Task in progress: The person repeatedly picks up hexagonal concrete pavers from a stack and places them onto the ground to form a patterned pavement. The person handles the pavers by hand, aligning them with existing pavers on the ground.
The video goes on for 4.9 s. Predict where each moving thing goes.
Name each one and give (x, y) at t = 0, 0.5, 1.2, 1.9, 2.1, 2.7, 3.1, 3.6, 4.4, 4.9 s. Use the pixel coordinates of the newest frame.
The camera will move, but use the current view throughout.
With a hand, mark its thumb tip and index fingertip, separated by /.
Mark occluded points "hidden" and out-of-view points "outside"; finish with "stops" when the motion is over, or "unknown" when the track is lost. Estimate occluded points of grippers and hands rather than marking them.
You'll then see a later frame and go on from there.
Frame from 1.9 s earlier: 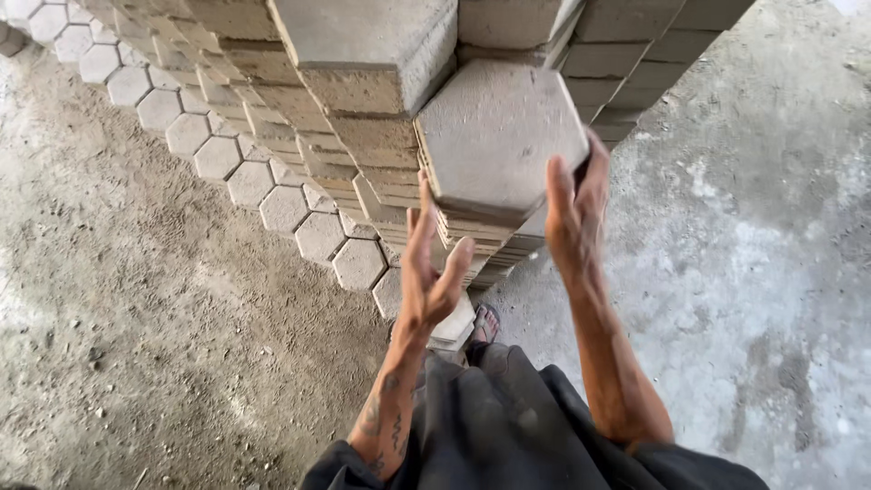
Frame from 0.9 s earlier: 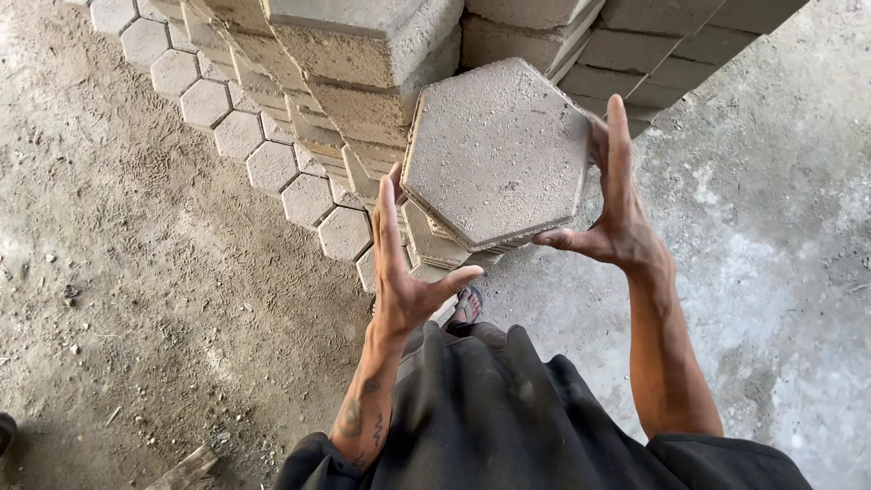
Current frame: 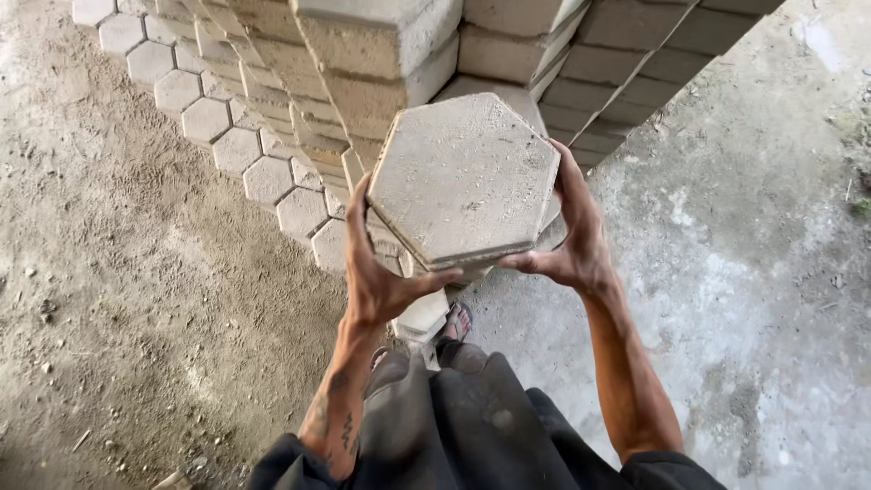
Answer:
speckled hexagonal concrete paver: (464, 180) (378, 336) (399, 384) (421, 299) (419, 303) (419, 308) (418, 304) (420, 300) (426, 307) (426, 307)
left hand: (460, 278)/(366, 177) (356, 393)/(315, 323) (394, 376)/(375, 378) (404, 323)/(390, 285) (399, 327)/(389, 287) (404, 304)/(387, 296) (403, 303)/(397, 295) (403, 299)/(397, 292) (388, 345)/(385, 354) (381, 349)/(387, 340)
right hand: (485, 270)/(545, 133) (382, 386)/(431, 316) (402, 368)/(430, 378) (415, 328)/(450, 303) (413, 331)/(449, 307) (438, 318)/(438, 326) (425, 304)/(431, 309) (430, 298)/(436, 307) (435, 341)/(436, 343) (438, 350)/(437, 346)

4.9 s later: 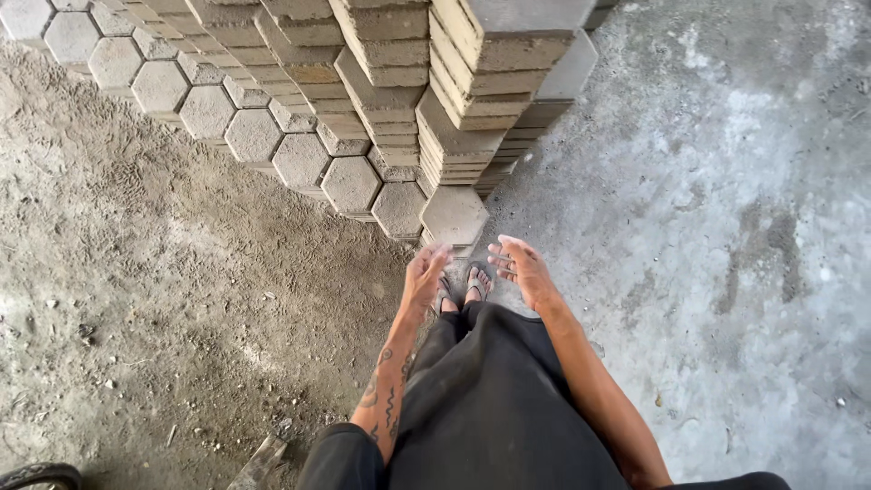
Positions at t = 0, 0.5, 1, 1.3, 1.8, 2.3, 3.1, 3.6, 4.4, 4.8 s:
hexagonal concrete paver with a dark dot: (528, 11) (528, 11) outside outside outside outside (442, 280) (454, 267) (458, 219) (457, 207)
left hand: (446, 253)/(447, 246) (467, 166)/(464, 143) (527, 39)/(471, 2) (513, 25)/outside (563, 68)/outside (547, 95)/(437, 8) (435, 290)/(396, 272) (451, 265)/(422, 269) (448, 251)/(422, 211) (443, 244)/(421, 201)
right hand: (504, 239)/(499, 239) (588, 135)/(571, 132) outside outside (574, 70)/outside (569, 82)/outside (449, 283)/(478, 263) (456, 265)/(483, 263) (461, 249)/(492, 208) (459, 236)/(489, 196)

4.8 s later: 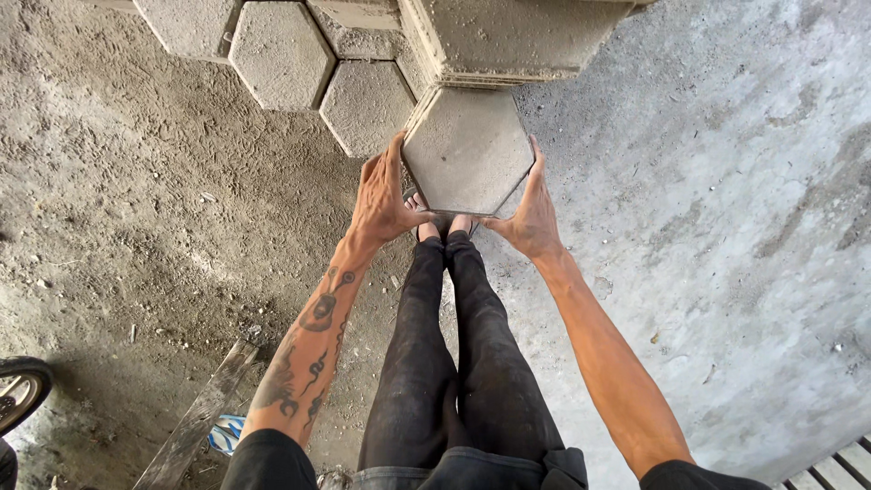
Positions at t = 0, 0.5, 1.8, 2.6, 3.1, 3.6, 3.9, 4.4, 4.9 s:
hexagonal concrete paver with a dark dot: (468, 151) (464, 147) (464, 151) (467, 151) (465, 151) (464, 148) (466, 153) (483, 171) (483, 171)
left hand: (437, 219)/(400, 136) (417, 157)/(379, 123) (415, 141)/(405, 121) (402, 139)/(386, 137) (408, 138)/(390, 134) (407, 144)/(392, 124) (406, 144)/(390, 125) (398, 289)/(381, 263) (434, 357)/(448, 304)
right hand: (467, 216)/(534, 140) (510, 173)/(537, 150) (523, 130)/(523, 137) (558, 187)/(524, 171) (527, 208)/(493, 193) (563, 176)/(529, 172) (563, 130)/(515, 137) (569, 272)/(547, 262) (830, 338)/(758, 248)

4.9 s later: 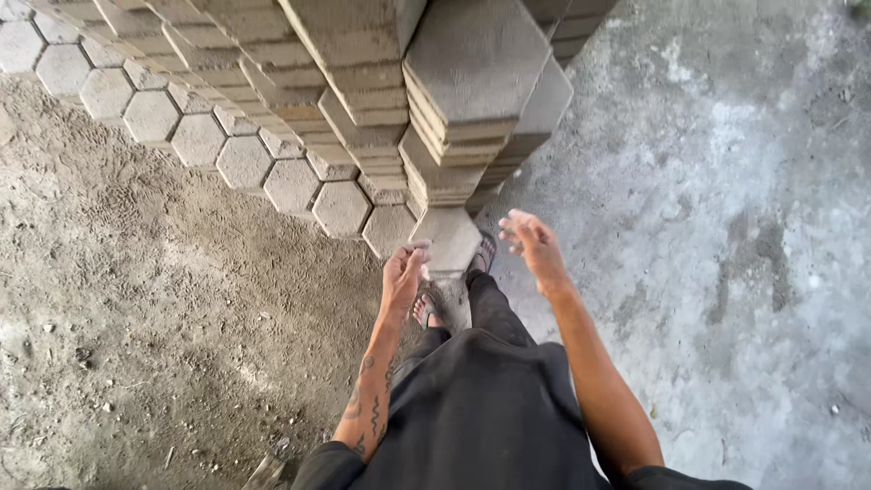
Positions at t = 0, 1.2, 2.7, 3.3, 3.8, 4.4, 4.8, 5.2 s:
gritty grey hexagonal concrete paver: (476, 57) (485, 74) (487, 80) (481, 95) (543, 220) (540, 315) (481, 283) (447, 234)
left hand: (421, 249)/(427, 246) (473, 132)/(413, 90) (506, 157)/(419, 95) (494, 174)/(410, 114) (529, 276)/(479, 203) (540, 317)/(495, 313) (472, 290)/(445, 291) (414, 237)/(408, 232)
right hand: (516, 220)/(510, 211) (532, 123)/(554, 69) (521, 152)/(571, 13) (523, 158)/(545, 49) (558, 274)/(606, 210) (551, 321)/(565, 314) (494, 295)/(514, 268) (460, 272)/(485, 224)

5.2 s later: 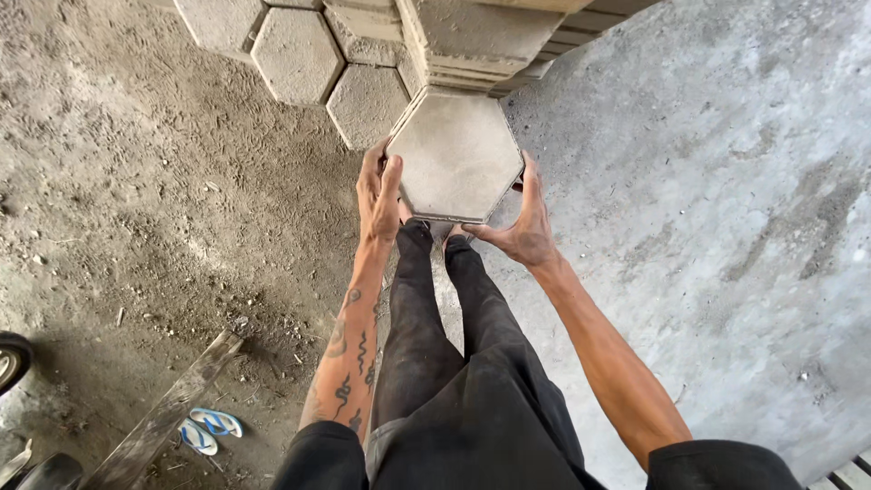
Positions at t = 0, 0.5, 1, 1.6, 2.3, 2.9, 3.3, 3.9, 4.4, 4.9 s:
gritty grey hexagonal concrete paver: (455, 157) (432, 141) (427, 150) (432, 125) (429, 124) (463, 161) stops
left hand: (394, 156)/(388, 137) (434, 234)/(382, 142) (419, 226)/(385, 146) (422, 199)/(382, 119) (397, 114)/(395, 95) (388, 217)/(383, 232) (369, 247)/(378, 243) outside outside (584, 81)/outside
right hand: (465, 226)/(527, 149) (456, 228)/(515, 161) (460, 234)/(510, 157) (458, 210)/(510, 133) (513, 120)/(519, 118) (523, 203)/(533, 193) (515, 236)/(527, 213) unknown

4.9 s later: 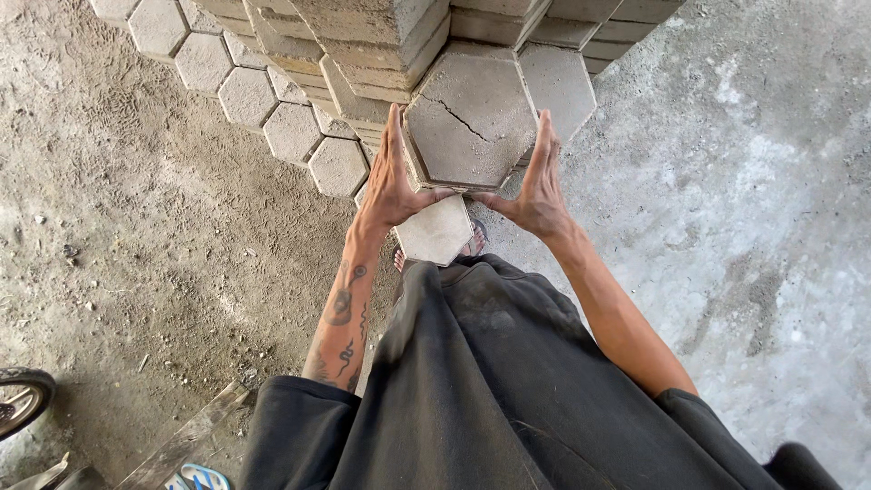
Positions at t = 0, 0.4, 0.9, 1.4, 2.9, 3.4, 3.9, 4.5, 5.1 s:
cracked hexagonal concrete paver: (470, 120) (471, 120) (469, 122) (543, 264) (427, 246) (425, 256) (425, 254) (429, 231) (426, 230)
left hand: (457, 197)/(395, 109) (455, 196)/(402, 102) (454, 198)/(403, 100) (515, 311)/(504, 224) (410, 291)/(384, 227) (407, 299)/(392, 235) (402, 294)/(409, 243) (408, 274)/(414, 220) (407, 232)/(404, 207)
right hand: (471, 197)/(547, 113) (472, 197)/(545, 118) (474, 204)/(540, 117) (530, 317)/(602, 281) (429, 293)/(472, 246) (424, 302)/(460, 248) (428, 302)/(448, 249) (435, 280)/(454, 226) (446, 234)/(479, 203)

